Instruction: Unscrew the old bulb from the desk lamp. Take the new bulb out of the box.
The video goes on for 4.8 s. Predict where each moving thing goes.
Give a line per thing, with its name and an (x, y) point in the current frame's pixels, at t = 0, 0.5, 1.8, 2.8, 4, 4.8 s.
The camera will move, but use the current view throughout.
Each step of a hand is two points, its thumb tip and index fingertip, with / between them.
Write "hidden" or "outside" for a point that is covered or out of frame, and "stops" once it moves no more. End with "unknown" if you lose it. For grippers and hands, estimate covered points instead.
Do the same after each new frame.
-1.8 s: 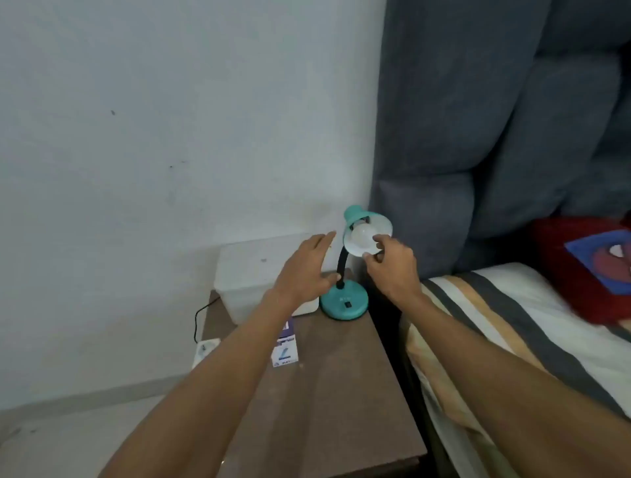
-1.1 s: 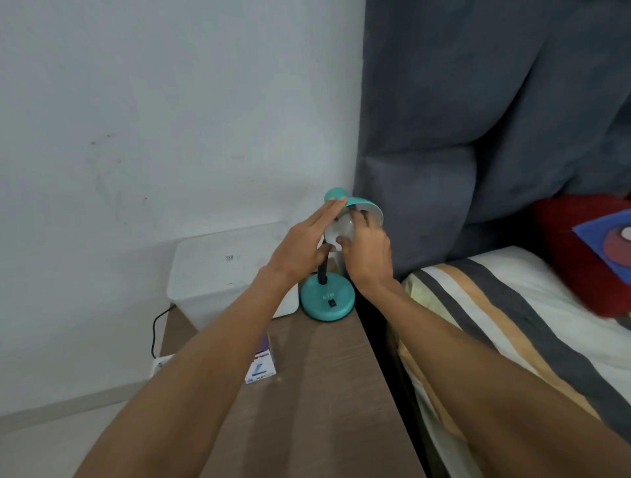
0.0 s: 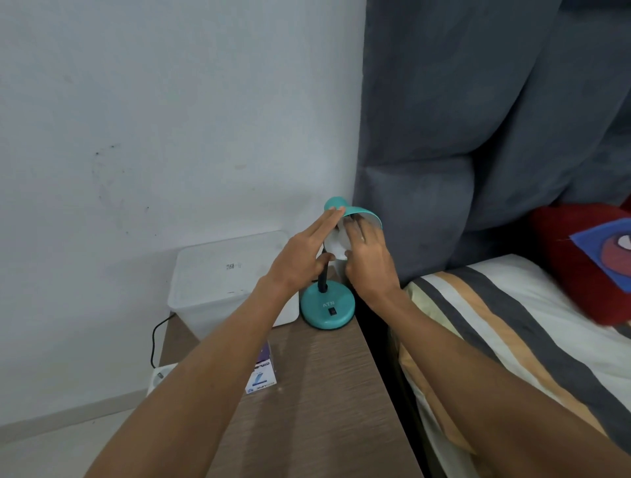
white light bulb: (346, 235) (349, 234) (345, 236) (345, 237) (351, 239) (290, 343)
left hand: (330, 259)/(340, 208) (331, 259)/(342, 209) (329, 258)/(338, 208) (329, 260)/(339, 209) (326, 259)/(338, 208) (265, 356)/(244, 312)
right hand: (348, 256)/(350, 219) (342, 247)/(362, 219) (342, 251)/(354, 217) (352, 262)/(350, 221) (345, 256)/(355, 224) (304, 339)/(311, 306)

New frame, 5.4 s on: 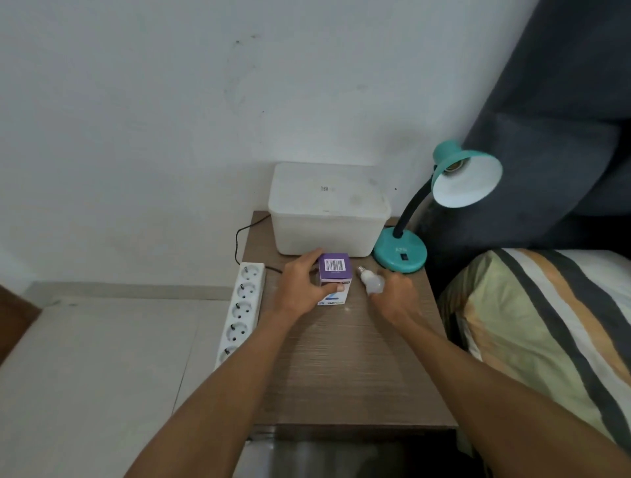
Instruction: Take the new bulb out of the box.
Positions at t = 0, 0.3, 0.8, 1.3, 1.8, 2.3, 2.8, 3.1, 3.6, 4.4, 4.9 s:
white light bulb: (372, 281) (362, 291) stops
white light bulb: hidden hidden hidden hidden (334, 275) (332, 277) (328, 270) (329, 263) (361, 237) (371, 278) (366, 295)
right hand: (369, 271)/(377, 277) (359, 266)/(367, 249) (342, 274)/(335, 257) (340, 270)/(334, 257) (349, 225)/(356, 232) (341, 277)/(329, 265) (332, 273)/(322, 259) (327, 262)/(324, 249) (358, 213)/(356, 208) (350, 255)/(353, 253) (341, 275)/(349, 268)

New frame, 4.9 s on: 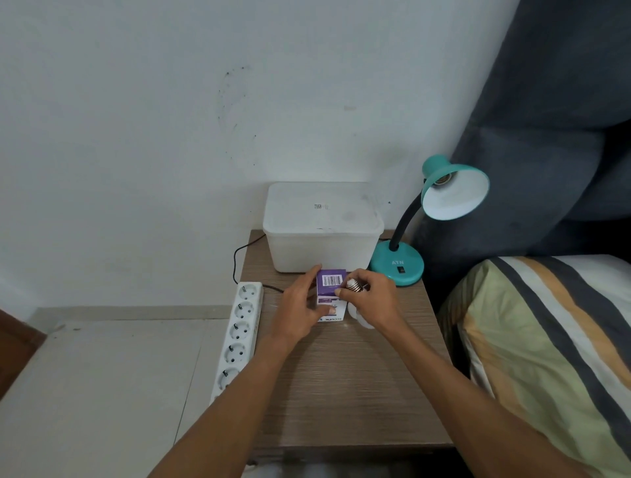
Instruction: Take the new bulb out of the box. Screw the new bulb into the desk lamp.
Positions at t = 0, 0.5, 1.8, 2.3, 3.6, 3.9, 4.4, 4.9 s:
white light bulb: (362, 310) (365, 311) (476, 210) (461, 198) stops
purple and white bulb carton: (331, 295) (329, 288) (326, 258) stops
left hand: (333, 311)/(319, 266) (328, 302)/(317, 262) (436, 237)/(435, 171) (426, 217)/(448, 165) (431, 216)/(449, 168) stops
right hand: (336, 291)/(344, 284) (344, 289)/(351, 278) (462, 211)/(481, 196) (445, 203)/(463, 181) (459, 186)/(480, 178) (454, 190)/(479, 184) (468, 188)/(478, 181) (462, 189)/(475, 184)

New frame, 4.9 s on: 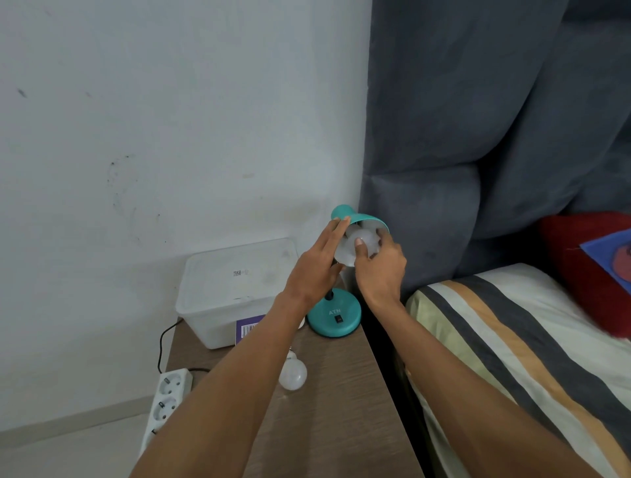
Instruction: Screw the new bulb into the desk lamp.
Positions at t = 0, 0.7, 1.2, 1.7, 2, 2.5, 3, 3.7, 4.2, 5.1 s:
right hand: (360, 238)/(374, 230) (349, 248)/(369, 229) (356, 239)/(371, 234) (363, 231)/(364, 246) (351, 240)/(367, 239) (357, 231)/(361, 248) (356, 237)/(363, 245) (349, 241)/(370, 238) (352, 232)/(358, 247) (347, 243)/(361, 236)

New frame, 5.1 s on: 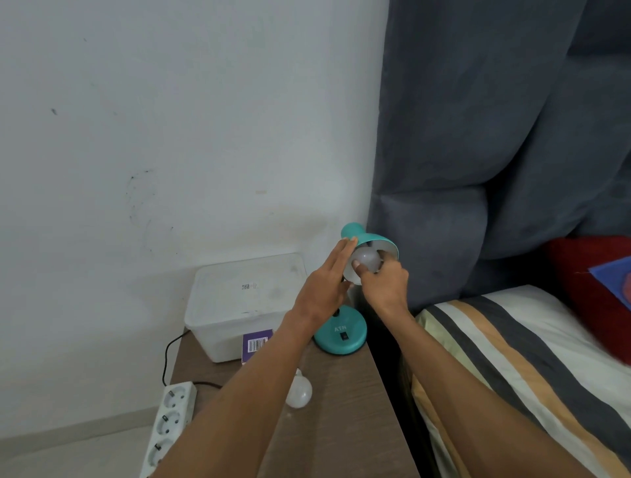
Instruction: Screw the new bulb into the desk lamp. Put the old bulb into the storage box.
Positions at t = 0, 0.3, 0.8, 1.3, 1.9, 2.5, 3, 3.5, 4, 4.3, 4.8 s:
white light bulb: (299, 390) (299, 390) (299, 390) (299, 390) (299, 390) (299, 390) (299, 390) (299, 390) (299, 390) (293, 389) (293, 336)
white storage box lid: (246, 287) (246, 287) (246, 287) (247, 287) (244, 280) (250, 414) outside outside outside stops
left hand: (346, 285)/(353, 239) (350, 283)/(349, 235) (257, 297)/(238, 281) (233, 301)/(201, 278) (229, 297)/(192, 271) (229, 451)/(170, 401) outside outside/(188, 468) (227, 331)/(175, 301) (237, 321)/(200, 285) (238, 322)/(206, 289)
right hand: (356, 261)/(370, 254) (367, 254)/(384, 247) (283, 285)/(288, 273) (275, 291)/(292, 269) (272, 284)/(292, 259) (290, 420)/(313, 375) outside/(335, 464) outside/(332, 452) (287, 371)/(302, 353) (281, 375)/(292, 364) (283, 339)/(288, 317)

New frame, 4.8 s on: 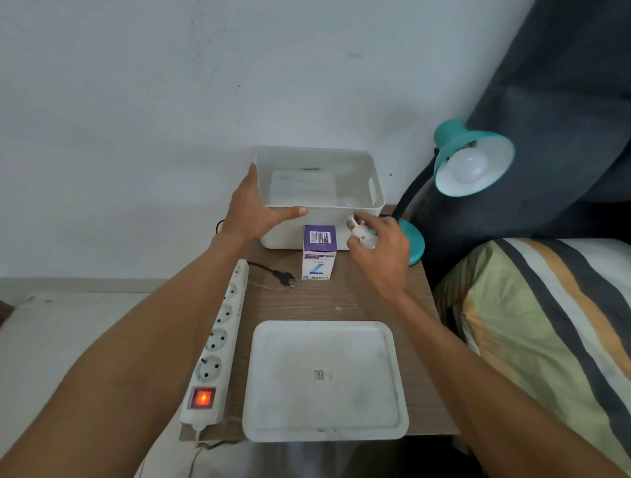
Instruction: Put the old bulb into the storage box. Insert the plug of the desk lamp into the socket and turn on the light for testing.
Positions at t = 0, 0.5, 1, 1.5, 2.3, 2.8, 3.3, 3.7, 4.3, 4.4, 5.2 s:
white light bulb: (364, 235) (324, 180) (314, 196) (321, 200) (321, 200) (321, 200) hidden hidden hidden hidden hidden
white storage box lid: (324, 377) (324, 377) (324, 377) (324, 377) (324, 379) (327, 377) (328, 259) (322, 175) (316, 176) (316, 176) (311, 177)
left hand: (308, 209)/(273, 168) (307, 208)/(272, 166) (307, 209)/(271, 164) (297, 216)/(237, 172) (306, 391)/(261, 341) (313, 392)/(268, 345) (312, 274)/(264, 234) (305, 181)/(267, 155) (302, 178)/(270, 160) (301, 179)/(269, 161) (233, 301)/(213, 267)
right hand: (353, 236)/(360, 214) (316, 183)/(312, 167) (307, 196)/(314, 188) (322, 186)/(326, 170) (360, 384)/(379, 351) (361, 385)/(378, 355) (369, 267)/(389, 241) (358, 179)/(375, 161) (348, 177)/(364, 165) (347, 178)/(363, 165) (258, 242)/(259, 228)

